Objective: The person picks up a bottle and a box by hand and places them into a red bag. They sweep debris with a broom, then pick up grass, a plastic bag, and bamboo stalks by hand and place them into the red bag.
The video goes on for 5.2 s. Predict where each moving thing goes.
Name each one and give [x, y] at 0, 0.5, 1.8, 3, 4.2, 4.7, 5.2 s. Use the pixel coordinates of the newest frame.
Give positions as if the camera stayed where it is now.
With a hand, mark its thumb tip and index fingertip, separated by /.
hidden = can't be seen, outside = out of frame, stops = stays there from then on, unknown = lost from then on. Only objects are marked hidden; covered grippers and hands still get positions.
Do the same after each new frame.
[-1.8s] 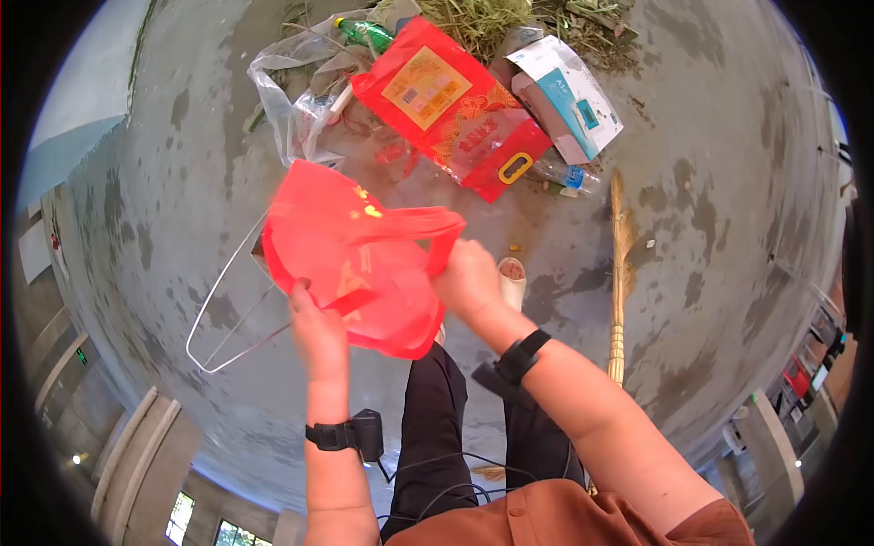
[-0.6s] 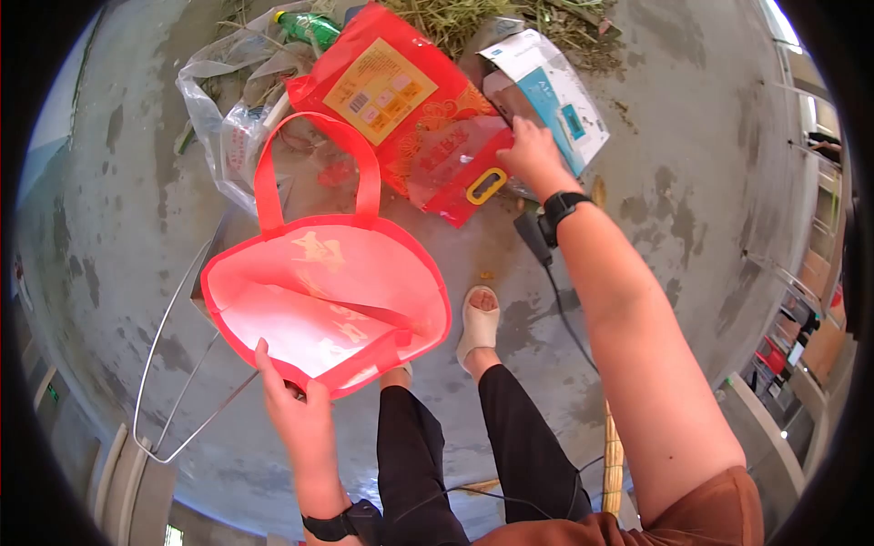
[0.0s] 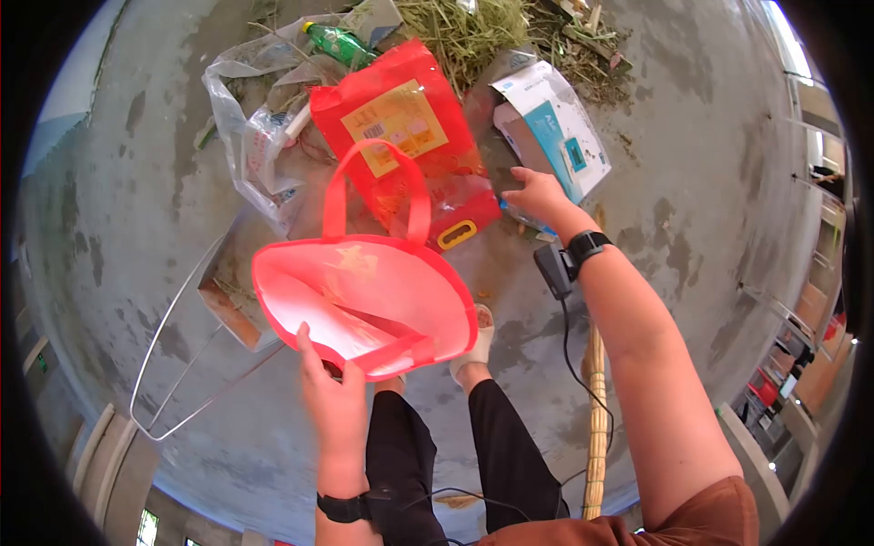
red tote bag with gold characters: [363, 303] [366, 297] [320, 323] [434, 313] [386, 284] [385, 287] [382, 323]
red rice sack with yellow handle: [407, 143] [394, 148] [430, 329] [511, 166] [288, 193] [299, 204] [331, 195]
clear bottle with blue cap: [526, 217] [526, 217] [526, 217] [526, 217] [561, 218] [503, 176] [350, 272]
left hand: [343, 365]/[302, 325] [345, 361]/[303, 323] [399, 347]/[375, 293] [409, 307]/[358, 264] [323, 322]/[269, 309] [328, 316]/[274, 299] [327, 325]/[272, 302]
right hand: [506, 191]/[514, 171] [469, 191]/[473, 187] [529, 228]/[514, 228] [417, 242]/[407, 224] [510, 215]/[508, 206] [512, 163]/[521, 149] [354, 263]/[361, 246]

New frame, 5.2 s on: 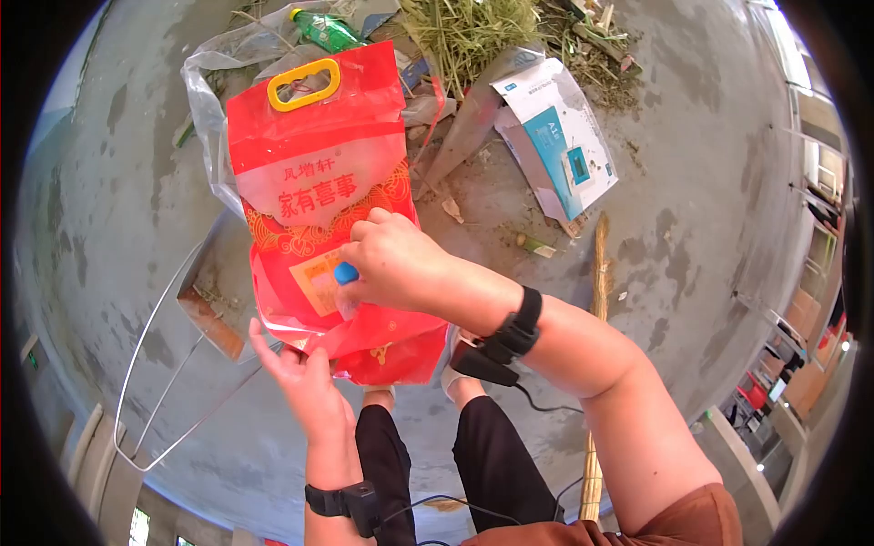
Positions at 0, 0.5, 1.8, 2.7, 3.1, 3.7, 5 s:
red tote bag with gold characters: [382, 345] [384, 314] [398, 335] [372, 334] [384, 367] [346, 401] [382, 317]
red rice sack with yellow handle: [325, 198] [287, 205] [341, 197] [367, 96] [367, 120] [296, 232] [442, 162]
clear bottle with blue cap: [348, 289] [349, 261] [357, 284] [396, 355] [415, 387] hidden hidden
white and teal cardboard box: [557, 141] [552, 124] [525, 41] [466, 135] [459, 220] [387, 348] [409, 305]
left hand: [320, 348]/[257, 320] [317, 335]/[263, 308] [324, 358]/[270, 335] [388, 358]/[328, 294] [405, 420]/[346, 370] [407, 502]/[336, 452] [373, 459]/[305, 396]
right hand: [352, 278]/[359, 258] [523, 116]/[534, 107] [625, 54]/[622, 61] [597, 185]/[574, 104] [589, 302]/[558, 205] [470, 450]/[402, 410] [481, 455]/[470, 432]

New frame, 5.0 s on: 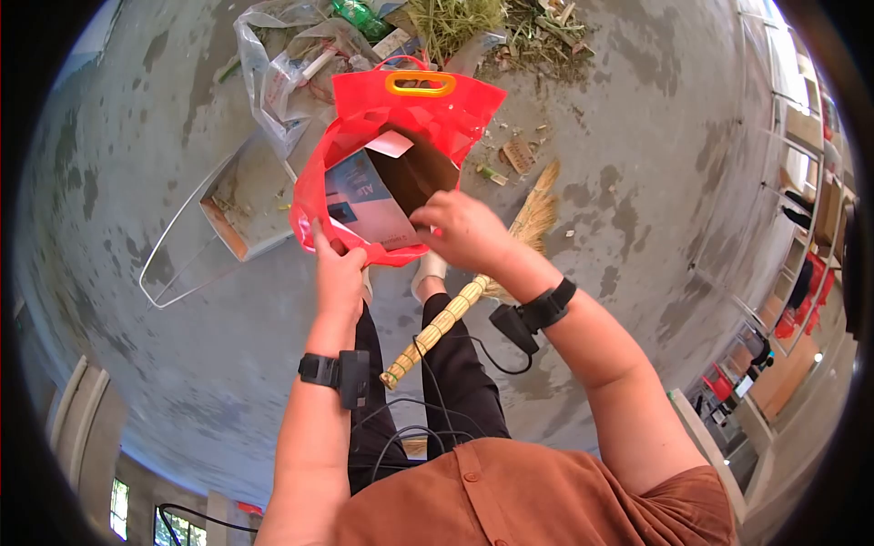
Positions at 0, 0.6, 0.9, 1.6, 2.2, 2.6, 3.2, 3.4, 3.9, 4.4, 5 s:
red tote bag with gold characters: [369, 205] [389, 190] [391, 198] [437, 170] stops
red rice sack with yellow handle: [421, 106] [435, 100] [456, 118] [501, 116] stops
white and teal cardboard box: [389, 191] [391, 169] [404, 176] [499, 135] stops
straw broom: [498, 266] [498, 266] [498, 266] [492, 264] [492, 264] [488, 258] [558, 280] [569, 306] [614, 318] [663, 366] [603, 404]
left hand: [359, 249]/[321, 215] [349, 205]/[333, 174] [356, 205]/[340, 175] [345, 290]/[336, 269] [386, 346]/[374, 316] [371, 346]/[368, 324] [512, 376]/[505, 322] [539, 431]/[530, 387] [585, 530]/[587, 499] [161, 530]/[139, 442] [216, 411]/[215, 383]
right hand: [424, 235]/[418, 221] [407, 248]/[403, 238] [436, 244]/[433, 236] [452, 294]/[462, 301] [431, 318]/[435, 316] [426, 321]/[431, 319] [523, 329]/[506, 328] [525, 352]/[511, 353] [639, 362]/[624, 362] [643, 445]/[640, 444] [609, 447]/[601, 447]

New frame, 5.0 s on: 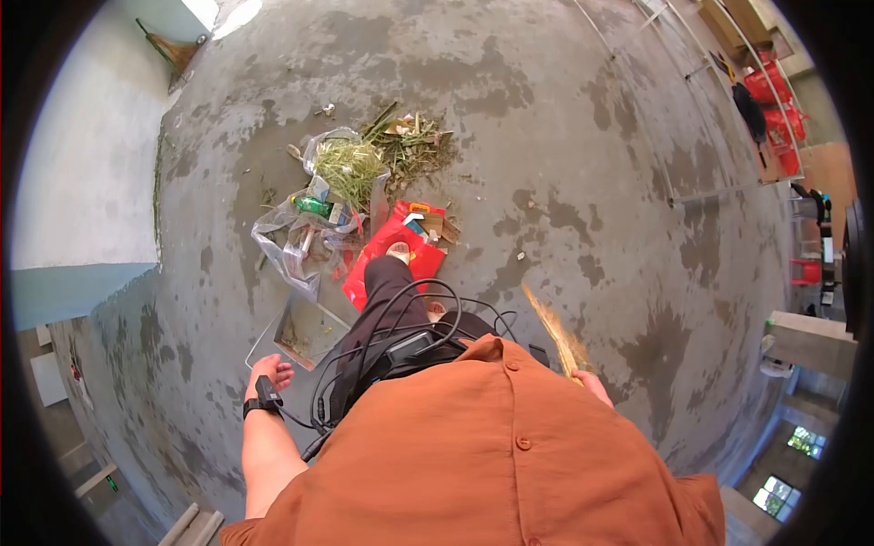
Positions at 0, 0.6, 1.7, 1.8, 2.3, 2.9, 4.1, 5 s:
straw broom: [563, 344] [528, 278] [515, 257] [516, 254] [509, 240] [503, 277] [522, 224] [499, 132]
left hand: [277, 355]/[279, 355] [257, 282]/[261, 285] [262, 224]/[265, 227] [269, 218]/[272, 221] [263, 227]/[266, 230] [261, 231]/[266, 234] [275, 207]/[278, 210] [257, 235]/[261, 238]
right hand: [572, 370]/[569, 374] [548, 317]/[544, 325] [533, 298]/[529, 305] [535, 292]/[532, 299] [528, 283]/[525, 291] [518, 322]/[515, 329] [535, 258]/[531, 267] [526, 148]/[526, 156]

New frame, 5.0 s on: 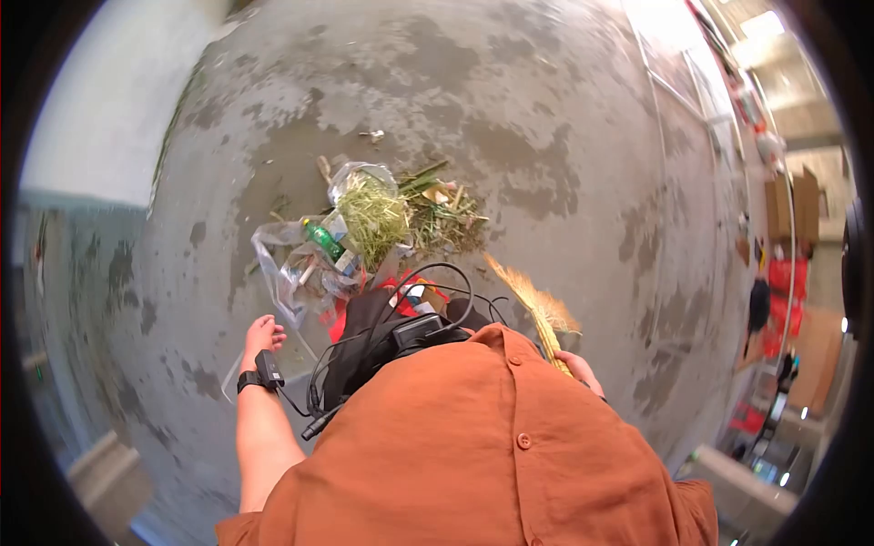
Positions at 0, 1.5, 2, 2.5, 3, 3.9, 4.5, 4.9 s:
red tote bag with gold characters: [382, 298] [382, 298] [382, 298] [378, 328] [374, 331] [354, 350] [338, 362] [352, 377]
red rice sack with yellow handle: [419, 284] [419, 284] [419, 284] [419, 284] [419, 284] [386, 290] [314, 351] [311, 358]
white and teal cardboard box: [417, 296] [417, 296] [417, 296] [417, 296] [417, 296] [381, 327] [337, 368] [331, 375]
straw broom: [541, 319] [505, 299] [499, 296] [487, 302] [490, 301] [488, 313] [480, 310] [473, 294]
left hand: [270, 318]/[273, 315] [334, 435]/[334, 433] [389, 391]/[387, 390] [417, 333]/[418, 332] [415, 317]/[414, 318] [339, 363]/[336, 359] [347, 392]/[347, 390] [343, 397]/[342, 395]
right hand: [555, 351]/[551, 356] [545, 323]/[545, 329] [534, 326]/[535, 333] [532, 373]/[536, 365] [537, 381]/[541, 367] [565, 380]/[566, 363] [591, 368]/[583, 345] [559, 365]/[560, 344]

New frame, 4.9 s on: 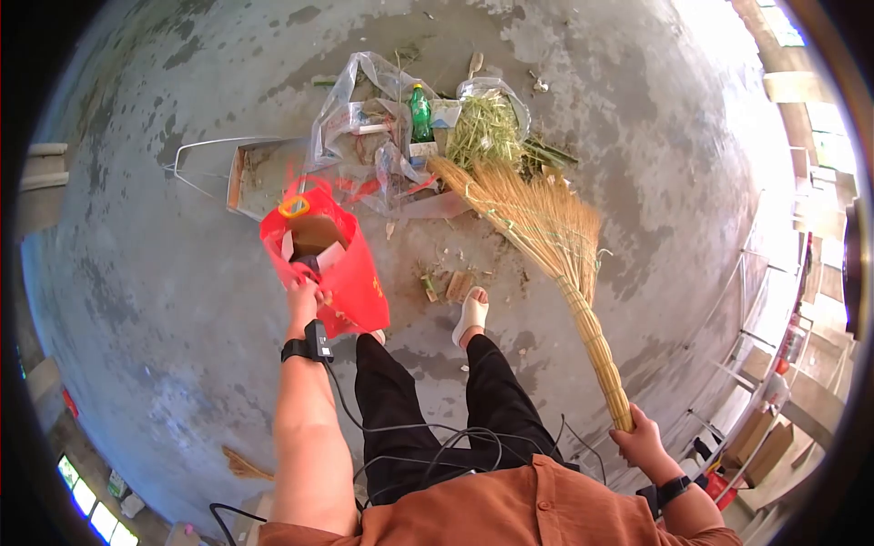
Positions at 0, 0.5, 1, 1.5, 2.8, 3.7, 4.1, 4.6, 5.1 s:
red tote bag with gold characters: [328, 266] [307, 256] [309, 256] [304, 261] [291, 210] [311, 149] [352, 181] [353, 188] [352, 189]
red rice sack with yellow handle: [300, 209] [293, 208] [303, 211] [290, 220] [311, 156] [345, 108] [393, 159] [390, 173] [392, 168]
white and teal cardboard box: [313, 243] [299, 245] [303, 250] [301, 255] [289, 196] [318, 143] [360, 176] [357, 187] [360, 183]
straw broom: [571, 289] [564, 147] [510, 189] [471, 230] [561, 275] [509, 265] stops
bunch of pale green grass: [485, 131] [485, 131] [470, 165] [439, 191] [445, 195] [437, 187] [438, 194] [440, 200] [436, 205]
left hand: [309, 278]/[309, 275] [289, 297]/[294, 295] [284, 297]/[288, 293] [293, 295]/[292, 296] [245, 222]/[247, 225] [270, 155]/[271, 157] [327, 170]/[326, 172] [333, 178]/[325, 178] [336, 176]/[331, 181]
right hand: [613, 434]/[623, 411] [587, 244]/[599, 223] [533, 279]/[539, 253] [514, 363]/[521, 321] [513, 339]/[532, 330] [444, 199]/[468, 187] [430, 198]/[455, 184] [432, 228]/[436, 203] [431, 225]/[442, 198]

